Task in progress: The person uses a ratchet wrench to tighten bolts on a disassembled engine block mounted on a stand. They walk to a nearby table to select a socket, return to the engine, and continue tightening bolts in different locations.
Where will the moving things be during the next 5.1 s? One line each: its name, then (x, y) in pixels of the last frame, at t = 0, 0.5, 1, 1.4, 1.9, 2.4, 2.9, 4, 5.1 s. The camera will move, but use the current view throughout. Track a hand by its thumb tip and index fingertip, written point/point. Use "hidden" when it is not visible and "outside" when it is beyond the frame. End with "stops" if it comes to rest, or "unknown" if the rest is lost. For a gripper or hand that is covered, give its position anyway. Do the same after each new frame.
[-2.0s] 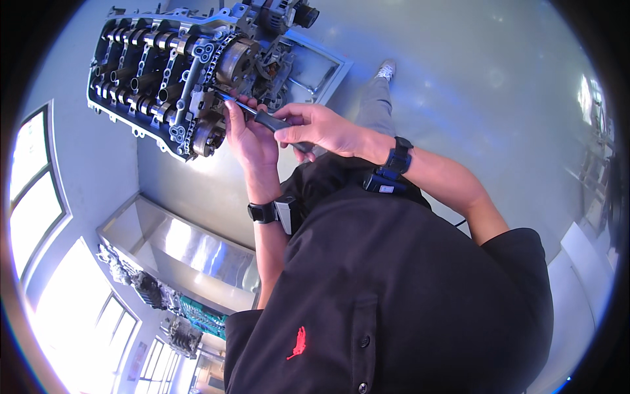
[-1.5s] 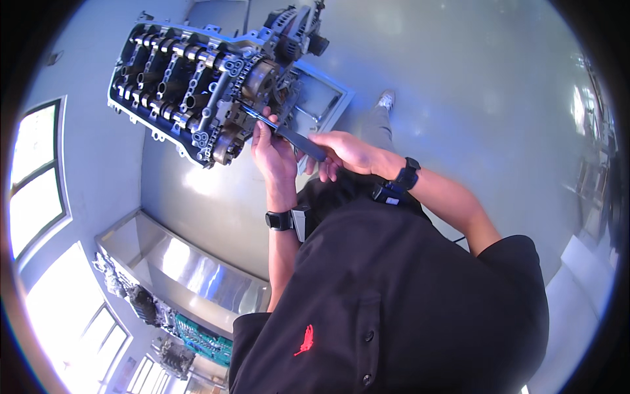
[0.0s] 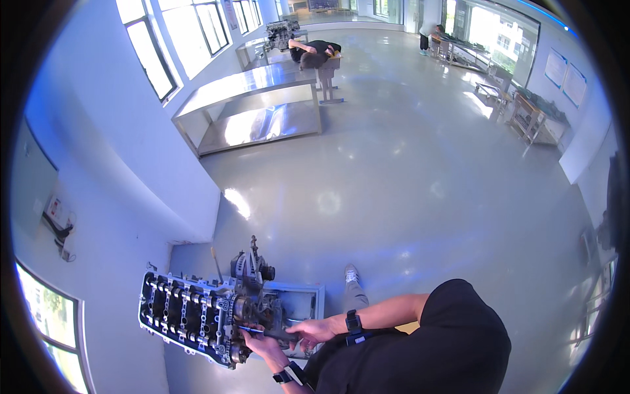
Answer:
right hand: (288, 330)/(288, 342) (288, 329)/(289, 345) (287, 331)/(287, 341) (289, 336)/(287, 338) (289, 333)/(292, 343) (290, 332)/(292, 339) (292, 326)/(293, 337) (291, 329)/(295, 336) (296, 328)/(293, 328)

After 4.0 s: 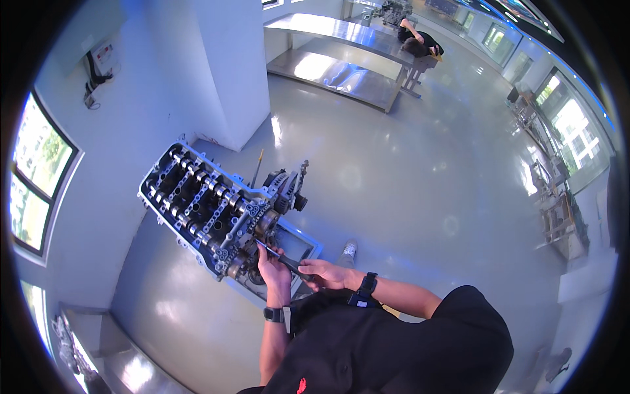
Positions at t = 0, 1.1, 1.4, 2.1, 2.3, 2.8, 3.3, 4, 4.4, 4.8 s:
black-handled socket driver: (285, 260) (292, 259) (290, 258) (292, 255) (291, 255) (294, 250) (292, 252) (290, 257) (292, 256) (289, 263)
left hand: (259, 246)/(266, 241) (260, 241)/(265, 237) (258, 238)/(263, 235) (254, 238)/(261, 234) (256, 238)/(262, 235) (257, 237)/(259, 229) (256, 237)/(261, 232) stops
right hand: (303, 265)/(301, 274) (308, 267)/(304, 266) (308, 262)/(305, 261) (311, 257)/(303, 249) (309, 259)/(303, 249) (317, 252)/(308, 249) (315, 251)/(305, 245) (306, 257)/(299, 257) (306, 260)/(302, 255) (302, 261)/(296, 274)

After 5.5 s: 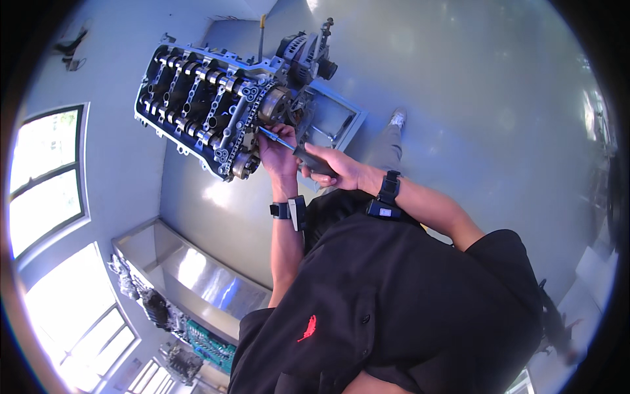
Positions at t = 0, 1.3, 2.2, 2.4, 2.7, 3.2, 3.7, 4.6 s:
black-handled socket driver: (298, 152) (302, 152) (328, 158) (328, 162) (332, 179) (321, 168) (316, 215) (270, 294)
small metal chain guide: (252, 133) (252, 144) (264, 142) (269, 147) (286, 162) (286, 228) (324, 226) (278, 290)
left hand: (257, 132)/(265, 126) (255, 147)/(258, 138) (280, 141)/(282, 134) (284, 146)/(286, 140) (294, 168)/(293, 162) (296, 223)/(292, 218) (329, 223)/(323, 220) (283, 284)/(281, 281)
right hand: (312, 149)/(303, 165) (308, 149)/(305, 157) (333, 155)/(328, 158) (336, 162)/(333, 162) (339, 176)/(337, 177) (337, 183)/(334, 174) (334, 214)/(318, 220) (283, 295)/(280, 292)

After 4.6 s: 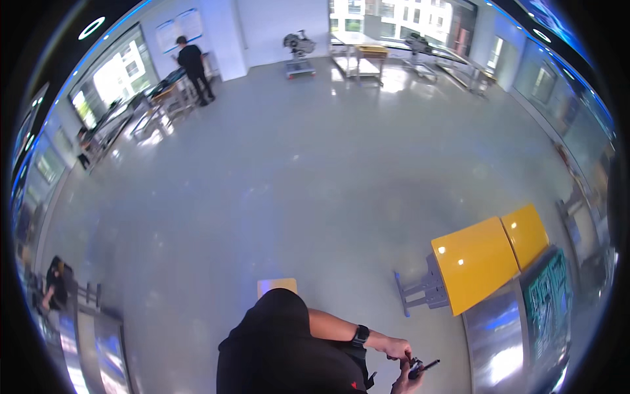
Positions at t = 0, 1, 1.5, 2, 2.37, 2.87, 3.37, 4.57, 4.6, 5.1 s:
black-handled socket driver: (420, 369) outside outside outside outside hidden hidden hidden hidden hidden
small metal chain guide: (413, 365) outside outside outside outside outside hidden outside stops
left hand: (408, 364)/(407, 365) outside outside outside outside outside unknown
right hand: (411, 362)/(413, 363) outside outside outside outside unknown

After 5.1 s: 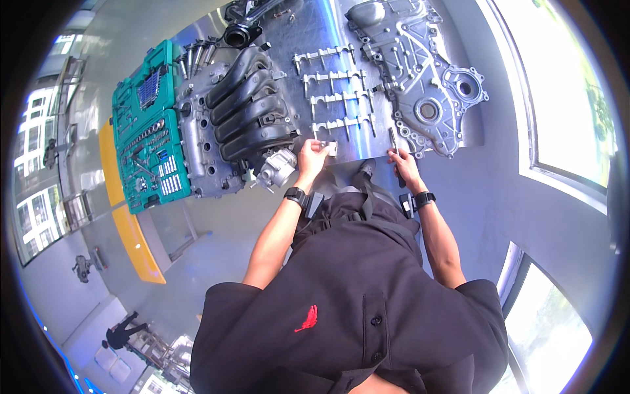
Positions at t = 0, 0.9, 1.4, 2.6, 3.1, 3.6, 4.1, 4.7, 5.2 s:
black-handled socket driver: (396, 156) (392, 151) (392, 149) (395, 153) (394, 179) (346, 170) (315, 198) (276, 237) (246, 268)
left hand: (330, 150)/(319, 144) (322, 147)/(322, 146) (322, 146)/(321, 148) (327, 151)/(315, 144) (289, 220)/(292, 221) (364, 274)/(367, 273) (326, 277)/(327, 272) (353, 286)/(351, 283) (337, 303)/(339, 295)
right hand: (392, 154)/(390, 153) (388, 151)/(386, 152) (388, 149)/(386, 151) (393, 152)/(392, 157) (394, 183)/(400, 187) (338, 167)/(345, 172) (318, 200)/(321, 195) (275, 242)/(282, 237) (249, 270)/(248, 267)

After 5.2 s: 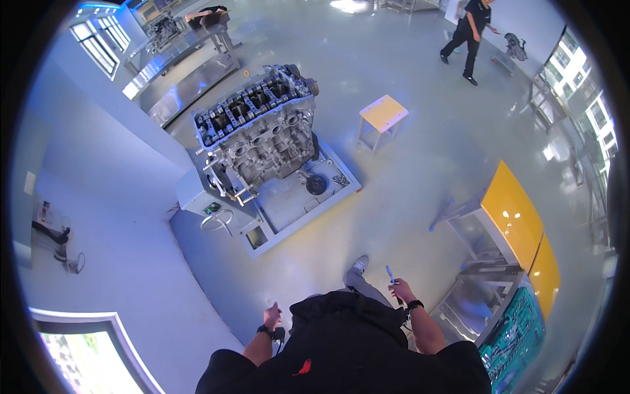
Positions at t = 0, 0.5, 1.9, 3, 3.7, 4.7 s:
black-handled socket driver: (394, 284) (421, 266) (427, 134) (431, 148) (363, 93) (354, 92)
left hand: (277, 303)/(282, 312) (297, 245)/(299, 255) (358, 207)/(362, 208) (307, 155)/(310, 157) (369, 219)/(369, 221) (408, 155)/(408, 156)
right hand: (390, 287)/(392, 284) (417, 265)/(418, 268) (423, 133)/(426, 136) (427, 147)/(430, 153) (363, 96)/(368, 96) (356, 92)/(359, 91)

